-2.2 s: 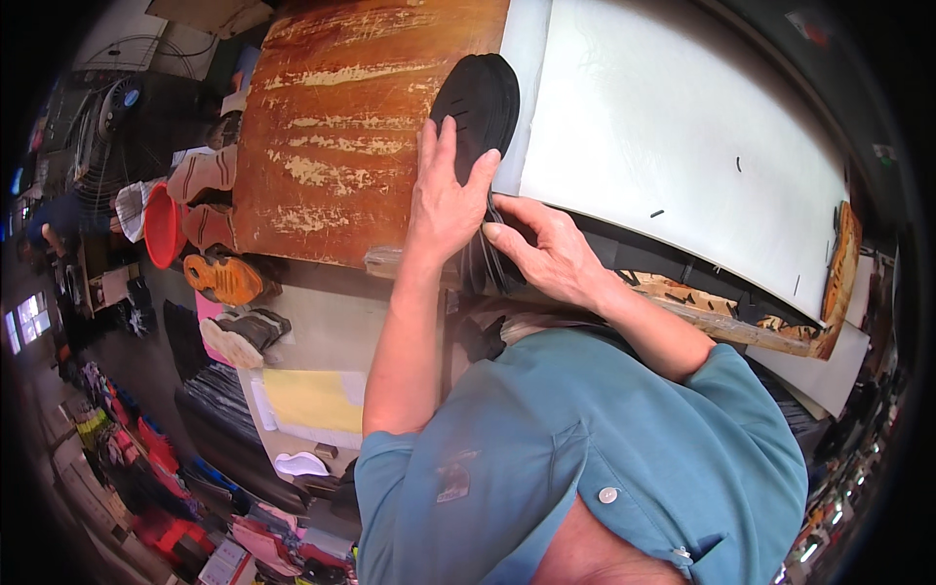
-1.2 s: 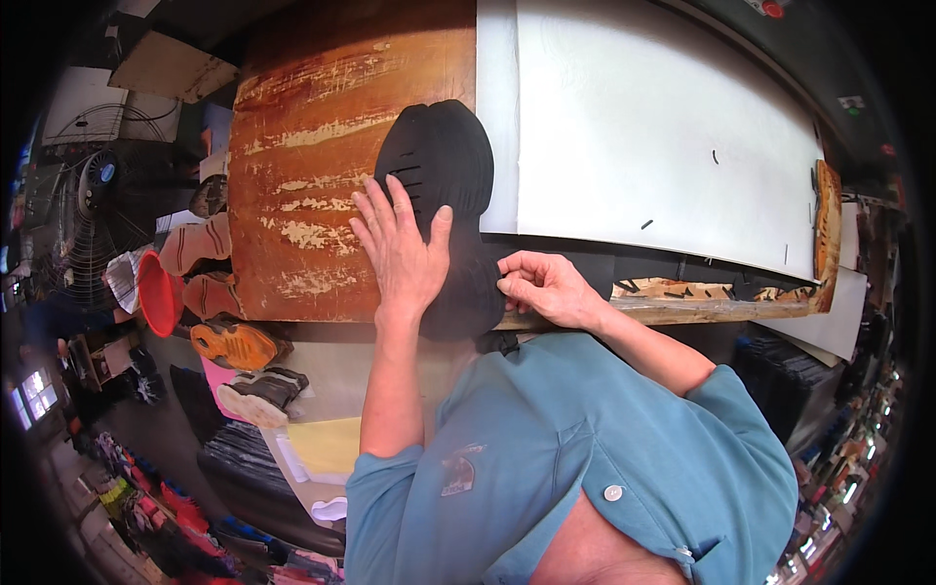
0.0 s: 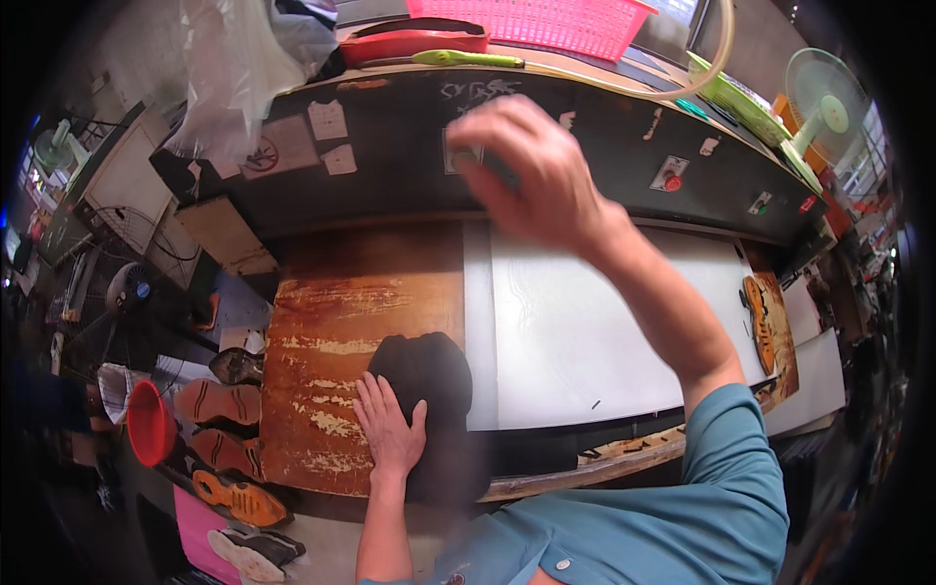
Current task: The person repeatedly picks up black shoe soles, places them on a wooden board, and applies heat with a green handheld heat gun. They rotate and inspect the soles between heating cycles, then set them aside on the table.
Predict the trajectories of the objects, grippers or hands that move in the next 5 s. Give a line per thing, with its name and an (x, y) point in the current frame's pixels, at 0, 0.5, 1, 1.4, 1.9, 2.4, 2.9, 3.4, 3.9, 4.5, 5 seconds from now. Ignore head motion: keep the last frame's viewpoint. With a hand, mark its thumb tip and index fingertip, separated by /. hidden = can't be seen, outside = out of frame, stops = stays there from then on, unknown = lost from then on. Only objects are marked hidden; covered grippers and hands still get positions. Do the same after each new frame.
stack of black shoe soles: hidden (435, 416) (431, 421) (431, 420) (420, 421) (413, 420) (413, 418) (402, 419) (398, 418) (392, 418) (388, 417)
green air gun with hose: (450, 58) (520, 199) (563, 318) (582, 379) (554, 365) (547, 378) (570, 378) (571, 370) (574, 393) (572, 381) (567, 404)

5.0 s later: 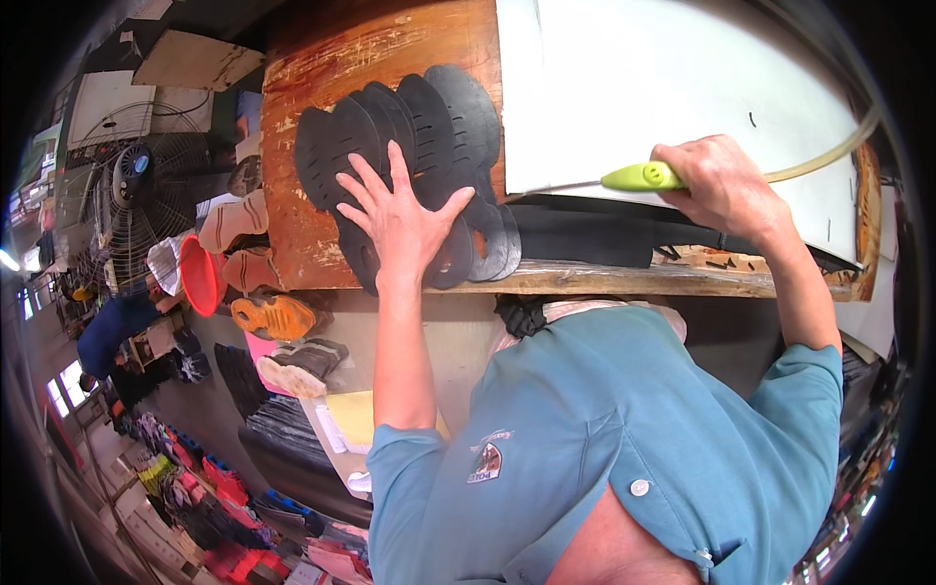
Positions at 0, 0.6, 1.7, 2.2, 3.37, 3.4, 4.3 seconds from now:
stack of black shoe soles: (409, 184) (378, 178) (326, 183) (337, 186) (336, 193) (337, 193) (340, 182)
green air gun with hose: (648, 177) (651, 135) (547, 150) (463, 121) (521, 144) (520, 149) (442, 114)
left hand: (463, 195)/(388, 145) (459, 191)/(381, 141) (348, 186)/(320, 166) (312, 193)/(294, 177) (262, 215)/(266, 190) (261, 215)/(266, 191) (279, 202)/(274, 186)
right hand: (668, 179)/(667, 158) (664, 157)/(667, 136) (568, 157)/(574, 136) (488, 133)/(486, 113) (544, 190)/(541, 170) (542, 185)/(541, 166) (467, 133)/(469, 112)

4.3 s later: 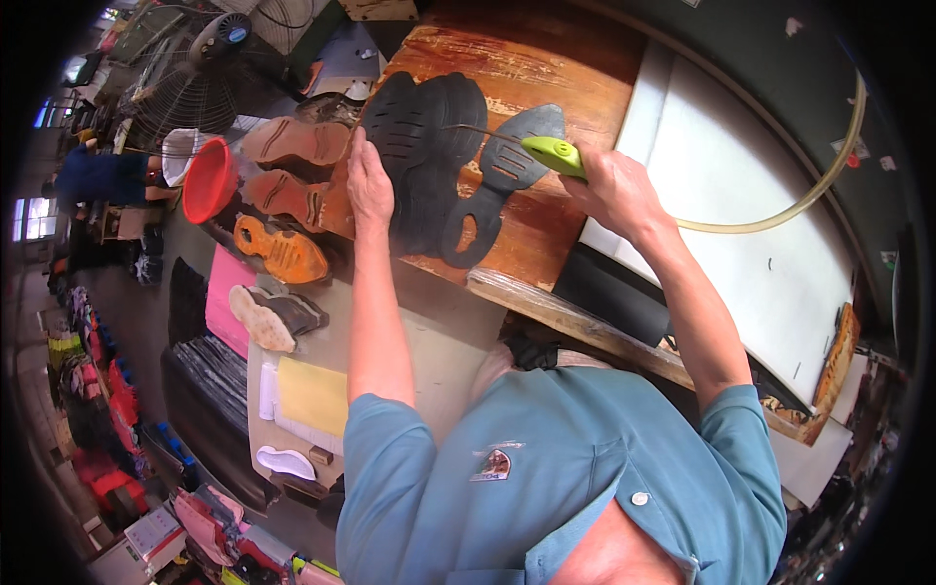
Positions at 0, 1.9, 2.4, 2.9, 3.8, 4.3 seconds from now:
stack of black shoe soles: (424, 161) (431, 164) (427, 162) (439, 176) (398, 114) (471, 190)
single black slotted shoe sole: (497, 186) (497, 186) (497, 186) (495, 185) (466, 187) hidden
left hand: (365, 144)/(360, 129) (429, 163)/(378, 132) (428, 156)/(368, 128) (425, 142)/(389, 132) (350, 127)/(353, 108) (467, 152)/(457, 142)

